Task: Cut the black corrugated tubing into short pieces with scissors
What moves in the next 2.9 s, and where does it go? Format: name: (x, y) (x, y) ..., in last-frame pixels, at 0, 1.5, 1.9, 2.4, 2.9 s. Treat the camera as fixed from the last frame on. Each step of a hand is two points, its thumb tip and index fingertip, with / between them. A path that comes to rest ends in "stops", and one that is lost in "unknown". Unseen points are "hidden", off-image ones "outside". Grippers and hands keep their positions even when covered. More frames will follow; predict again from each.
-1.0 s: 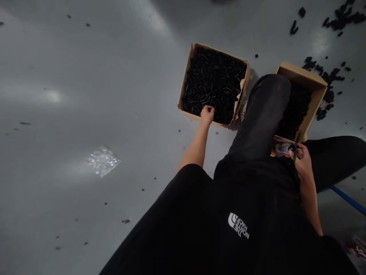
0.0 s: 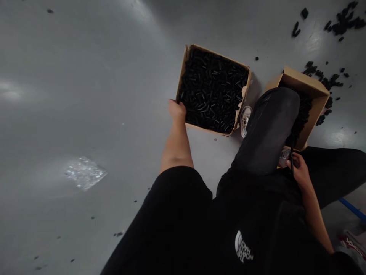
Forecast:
black-handled scissors: (292, 157) (312, 183) (310, 181) (310, 176) (307, 173)
black corrugated tube piece: hidden (315, 168) (322, 175) (321, 171) (306, 167)
left hand: (183, 103)/(181, 101) (320, 180)/(307, 160) (331, 184)/(306, 170) (330, 179)/(306, 169) (315, 168)/(298, 167)
right hand: (285, 161)/(290, 154) (311, 192)/(304, 176) (306, 189)/(306, 173) (305, 185)/(305, 170) (303, 179)/(302, 167)

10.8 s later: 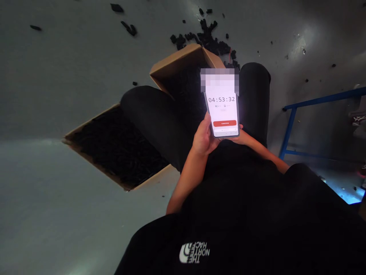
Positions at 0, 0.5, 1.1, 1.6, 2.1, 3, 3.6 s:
smartphone: (221, 105) (222, 105) (228, 112) (230, 113) stops
left hand: (207, 109)/(224, 103) (207, 111)/(221, 104) (212, 114)/(228, 111) (216, 115)/(232, 113) (218, 113)/(234, 114) stops

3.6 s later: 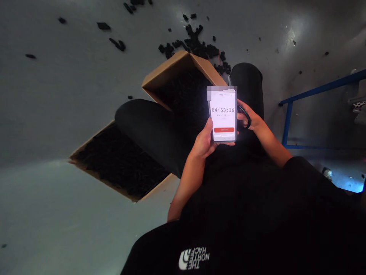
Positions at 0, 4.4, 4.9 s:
black-handled scissors: (241, 111) hidden (157, 54)

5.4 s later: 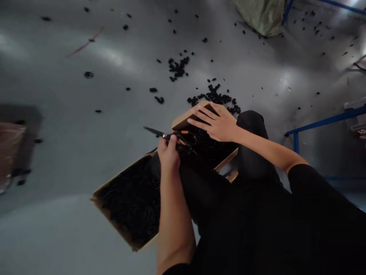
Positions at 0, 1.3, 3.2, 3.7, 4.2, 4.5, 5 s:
black-handled scissors: hidden (196, 188) (207, 182) (204, 182) (222, 178) (227, 174) (227, 172)
black corrugated tube piece: hidden hidden hidden (131, 243) (185, 176) (207, 164) (210, 163)
right hand: (213, 129)/(189, 120) (257, 156)/(253, 144) (215, 193)/(206, 178) (216, 190)/(204, 181) (225, 195)/(221, 175) (228, 191)/(224, 172) (227, 186)/(224, 171)

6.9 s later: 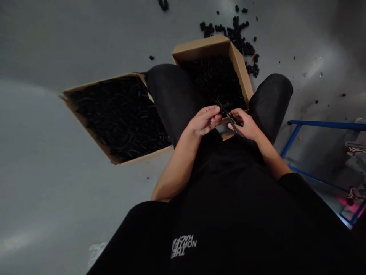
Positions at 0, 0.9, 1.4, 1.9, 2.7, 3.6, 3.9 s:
black-handled scissors: (228, 116) (236, 107) (245, 104) (241, 102) (235, 102) (233, 103) (233, 105)
torn cardboard box full of black tubing: (116, 118) (116, 118) (116, 118) (116, 118) (120, 118) (142, 143) (144, 142)
left hand: (224, 107)/(214, 114) (209, 97)/(217, 98) (160, 98)/(167, 102) (180, 144)/(172, 138) (178, 146)/(174, 140) (188, 144)/(188, 142) (140, 133)/(140, 127)
right hand: (227, 126)/(229, 117) (232, 117)/(235, 109) (239, 110)/(242, 104) (233, 107)/(240, 101) (229, 107)/(237, 100) (225, 108)/(235, 100) (225, 109)/(235, 101)

